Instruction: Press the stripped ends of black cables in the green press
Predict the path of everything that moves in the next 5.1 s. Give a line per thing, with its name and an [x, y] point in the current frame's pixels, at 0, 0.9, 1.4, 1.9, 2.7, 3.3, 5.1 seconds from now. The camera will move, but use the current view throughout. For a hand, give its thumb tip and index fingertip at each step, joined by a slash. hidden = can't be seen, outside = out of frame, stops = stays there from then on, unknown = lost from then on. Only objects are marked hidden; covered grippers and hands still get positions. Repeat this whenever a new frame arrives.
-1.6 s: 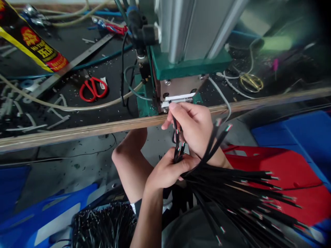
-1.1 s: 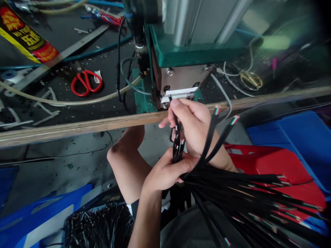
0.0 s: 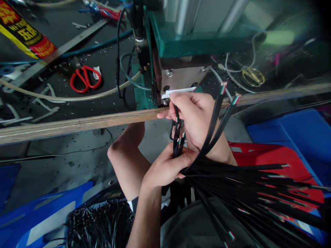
bundle of black cables: [217, 183] [236, 207] [237, 210] [236, 201] [214, 175] [215, 174] [251, 214]
right hand: [168, 89]/[173, 115] [204, 128]/[194, 155] [251, 122]/[220, 159] [194, 116]/[190, 134] [169, 91]/[169, 115] [170, 88]/[172, 114] [204, 151]/[196, 156]

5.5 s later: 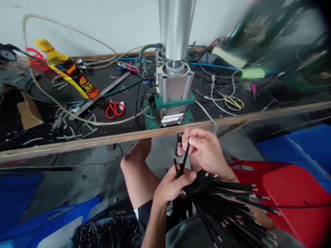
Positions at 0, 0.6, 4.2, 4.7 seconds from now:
bundle of black cables: [212, 195] [198, 175] [222, 210] [199, 181]
left hand: [197, 171]/[188, 183] [184, 155]/[180, 166] unknown

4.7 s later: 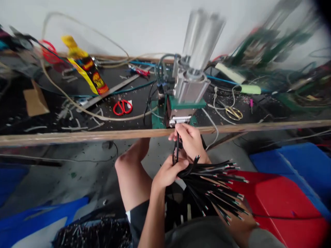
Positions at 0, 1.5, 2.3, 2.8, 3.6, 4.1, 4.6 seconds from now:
bundle of black cables: [203, 180] [205, 178] [201, 180] [204, 179] [205, 188] [205, 181] [207, 176]
right hand: [175, 123]/[175, 136] [175, 121]/[176, 134] [177, 128]/[175, 140] [204, 150]/[199, 166] [178, 161]/[180, 165] [180, 134]/[177, 142] [176, 124]/[176, 138]

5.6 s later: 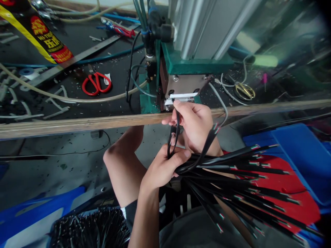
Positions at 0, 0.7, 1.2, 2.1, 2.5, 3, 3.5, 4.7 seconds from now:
bundle of black cables: [215, 176] [210, 187] [216, 193] [226, 191] [220, 172] [217, 169] [216, 171] [218, 166]
left hand: [190, 151]/[185, 164] [182, 159]/[178, 171] [186, 158]/[181, 174] [207, 167]/[183, 179] [201, 150]/[185, 159] [203, 147]/[187, 156] [199, 147]/[182, 158] [202, 144]/[188, 153]
right hand: [172, 96]/[174, 120] [181, 122]/[175, 143] [227, 144]/[209, 168] [185, 123]/[179, 138] [172, 99]/[170, 118] [170, 98]/[174, 117] [171, 100]/[171, 118] [171, 99]/[174, 118]

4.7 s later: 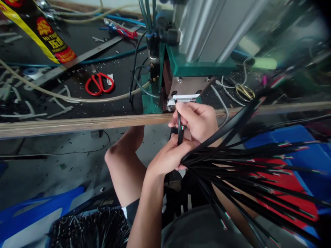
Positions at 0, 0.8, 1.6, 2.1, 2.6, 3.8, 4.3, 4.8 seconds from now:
bundle of black cables: [220, 165] [220, 164] hidden hidden [221, 186] [217, 170] stops
left hand: [203, 144]/[190, 153] [197, 143]/[192, 152] unknown

